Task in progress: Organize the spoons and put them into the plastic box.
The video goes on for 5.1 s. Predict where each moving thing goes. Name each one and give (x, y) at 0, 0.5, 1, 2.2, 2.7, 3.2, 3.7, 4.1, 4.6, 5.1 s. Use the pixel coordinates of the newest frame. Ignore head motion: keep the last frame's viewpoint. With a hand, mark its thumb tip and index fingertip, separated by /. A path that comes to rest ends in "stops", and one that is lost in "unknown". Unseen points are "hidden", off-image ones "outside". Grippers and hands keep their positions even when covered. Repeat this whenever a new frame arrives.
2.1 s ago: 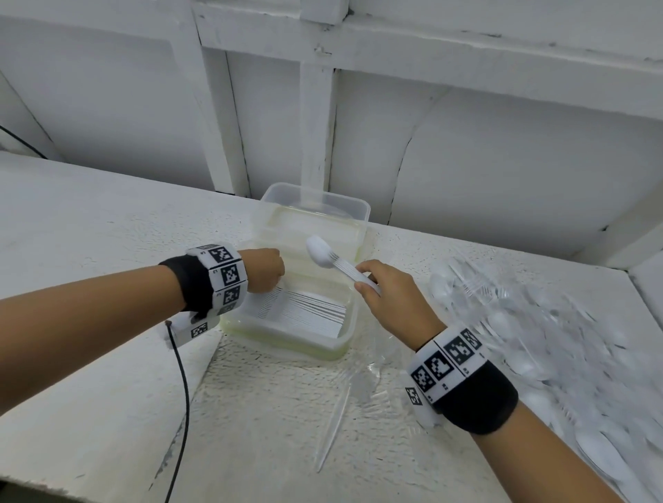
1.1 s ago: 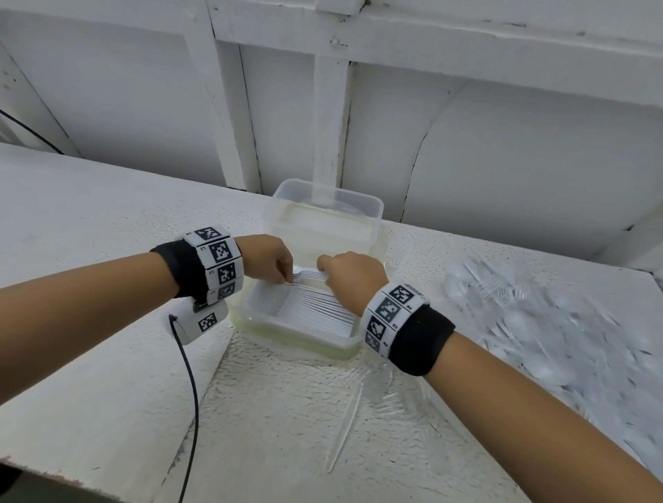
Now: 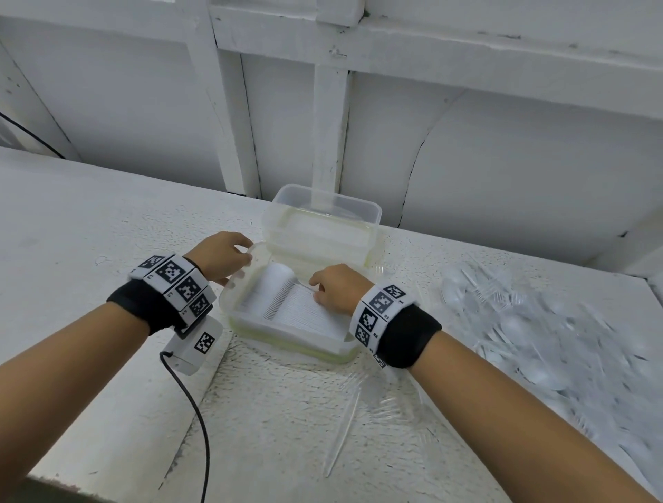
bunch of white plastic spoons: hidden hidden hidden (567, 468) (566, 455) (539, 369) (515, 339) (500, 442) (528, 411) (471, 360)
small bunch of white plastic spoons: hidden hidden hidden hidden hidden (614, 468) (595, 458) outside outside (587, 470)
left hand: (247, 254)/(253, 248) (281, 232)/(287, 228) (515, 394)/(515, 389) (554, 480)/(563, 460) (559, 460)/(536, 434) (556, 372)/(537, 372) (527, 356)/(526, 343) (506, 451)/(499, 428) (528, 427)/(520, 425) (484, 318)/(489, 343)
right hand: (315, 289)/(310, 279) (393, 291)/(384, 278) (570, 434)/(556, 412) (618, 464)/(595, 447) outside/(561, 451) outside/(613, 477) (594, 479)/(613, 487) outside (627, 419)/(643, 393) (613, 479)/(571, 438)

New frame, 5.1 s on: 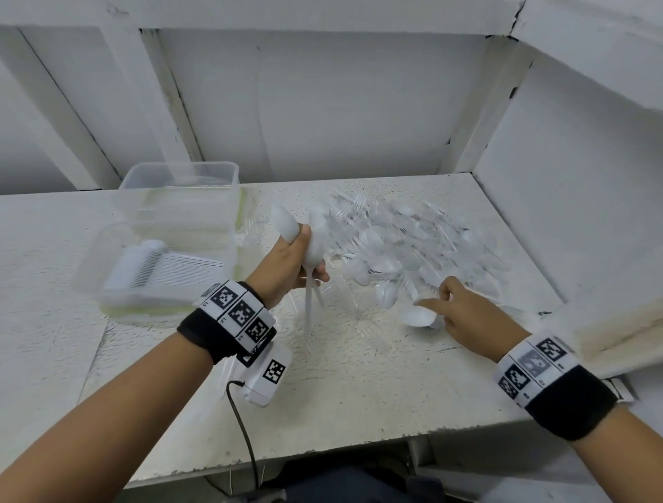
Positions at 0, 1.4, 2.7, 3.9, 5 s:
bunch of white plastic spoons: (309, 259) (386, 344) (263, 238) (258, 258) (273, 260)
small bunch of white plastic spoons: (427, 316) (435, 254) (363, 339) (301, 261) (324, 236)
left hand: (309, 222)/(318, 241) (377, 329)/(381, 329) (265, 225)/(273, 231) (261, 238)/(275, 240) (274, 249)/(294, 240)
right hand: (442, 315)/(415, 299) (417, 267)/(423, 259) (371, 330)/(361, 319) (311, 267)/(306, 280) (307, 251)/(308, 261)

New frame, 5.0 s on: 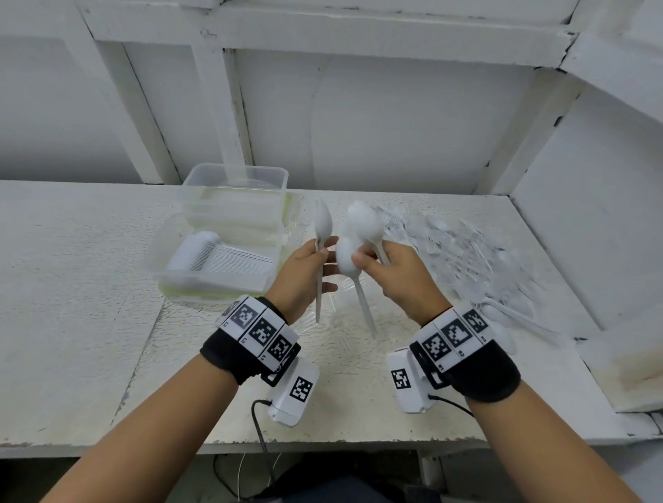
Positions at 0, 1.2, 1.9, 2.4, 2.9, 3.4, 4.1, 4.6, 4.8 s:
bunch of white plastic spoons: (321, 257) (343, 303) (337, 307) (336, 277) (336, 270) (338, 273) (339, 277) (312, 244) (310, 231)
small bunch of white plastic spoons: (373, 239) (367, 231) (362, 218) hidden hidden hidden hidden hidden hidden
left hand: (324, 248)/(342, 241) (364, 293)/(367, 299) (353, 288)/(361, 298) (341, 262)/(358, 262) (340, 256)/(355, 258) (342, 258)/(355, 263) (339, 260)/(354, 265) (321, 239)/(328, 247) (307, 221)/(325, 238)
right hand: (355, 251)/(356, 260) (345, 230)/(346, 240) (357, 221)/(351, 227) (351, 248)/(348, 243) (343, 250)/(344, 236) (342, 246)/(336, 248) (340, 241)/(331, 237) (326, 261)/(323, 241) (332, 244)/(324, 233)

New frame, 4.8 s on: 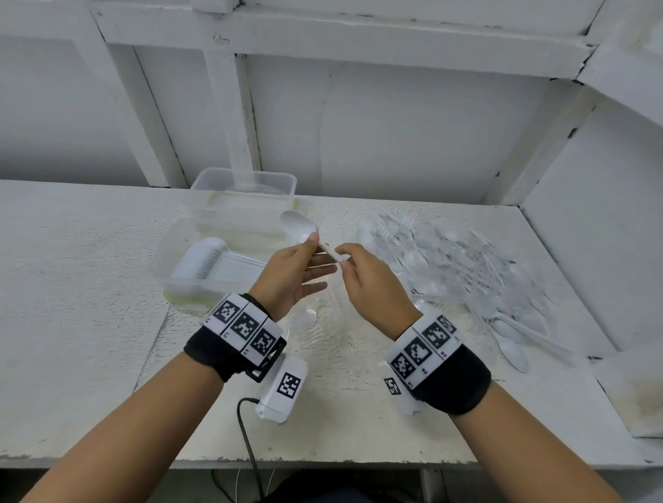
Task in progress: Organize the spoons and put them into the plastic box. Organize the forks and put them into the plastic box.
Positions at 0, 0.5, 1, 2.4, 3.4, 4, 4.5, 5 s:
bunch of white plastic spoons: (320, 243) (305, 234) (271, 223) (233, 238) hidden hidden hidden hidden
left hand: (318, 232)/(336, 250) (279, 214)/(288, 199) (247, 203)/(256, 211) (211, 242)/(217, 248) (172, 234)/(177, 229) (169, 224)/(170, 223) (328, 203)/(334, 204) (380, 263)/(383, 249)
right hand: (343, 257)/(334, 245) (337, 247)/(313, 248) (280, 230)/(277, 215) (257, 232)/(249, 228) (250, 243)/(246, 248) (256, 227)/(259, 238) (401, 252)/(399, 242) (406, 277)/(400, 267)

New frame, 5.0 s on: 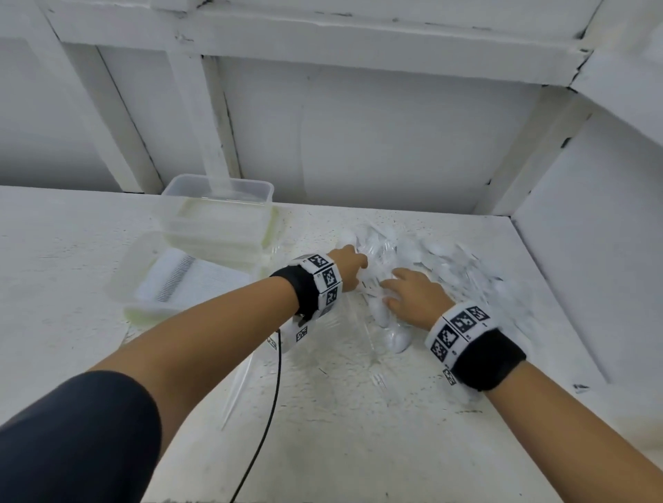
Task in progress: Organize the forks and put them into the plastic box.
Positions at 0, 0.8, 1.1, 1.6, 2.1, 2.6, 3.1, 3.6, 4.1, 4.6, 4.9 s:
handful of white plastic spoons: hidden hidden hidden hidden hidden hidden hidden (328, 231) (275, 197) (311, 199) (345, 208)
handful of white plastic spoons: hidden hidden hidden hidden hidden hidden (373, 224) (386, 219) (334, 237) (377, 193) (405, 201)
left hand: (357, 280)/(362, 264) (341, 290)/(347, 291) (317, 273)/(325, 275) (330, 245)/(333, 251) (333, 240)/(332, 239) (315, 245)/(317, 249) (330, 251)/(323, 251) (320, 217)/(317, 225) (275, 185)/(280, 183) (318, 212)/(313, 205) (345, 222)/(343, 226)
right hand: (384, 295)/(379, 283) (368, 241)/(366, 244) (347, 257)/(342, 245) (359, 233)/(355, 235) (366, 234)/(360, 236) (342, 242)/(344, 248) (389, 185)/(385, 188) (377, 218)/(378, 215) (332, 241)/(347, 246) (363, 188)/(367, 191) (388, 189)/(394, 195)

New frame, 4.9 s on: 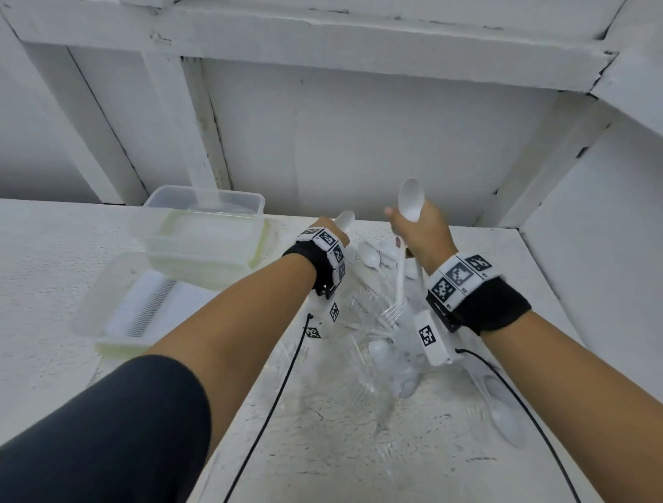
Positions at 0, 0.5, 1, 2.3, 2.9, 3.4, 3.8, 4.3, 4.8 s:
handful of white plastic spoons: (342, 223) (333, 215) (280, 222) (367, 232) (284, 192) (294, 212) (299, 251) (282, 291) (263, 321)
handful of white plastic spoons: (408, 220) (414, 234) (407, 230) (469, 261) (388, 246) (410, 218) (391, 296) (340, 338) (324, 339)
left hand: (341, 239)/(340, 243) (337, 217)/(329, 223) (285, 219)/(289, 219) (364, 246)/(354, 242) (294, 201)/(290, 193) (307, 227)/(301, 220) (317, 265)/(310, 259) (298, 298)/(287, 305) (298, 291)/(289, 304)
right hand: (389, 207)/(396, 213) (405, 239)/(405, 222) (390, 211)/(392, 212) (440, 247)/(450, 254) (382, 246)/(399, 259) (390, 218)/(390, 221) (361, 292)/(357, 296) (330, 338)/(319, 333) (316, 345)/(309, 322)

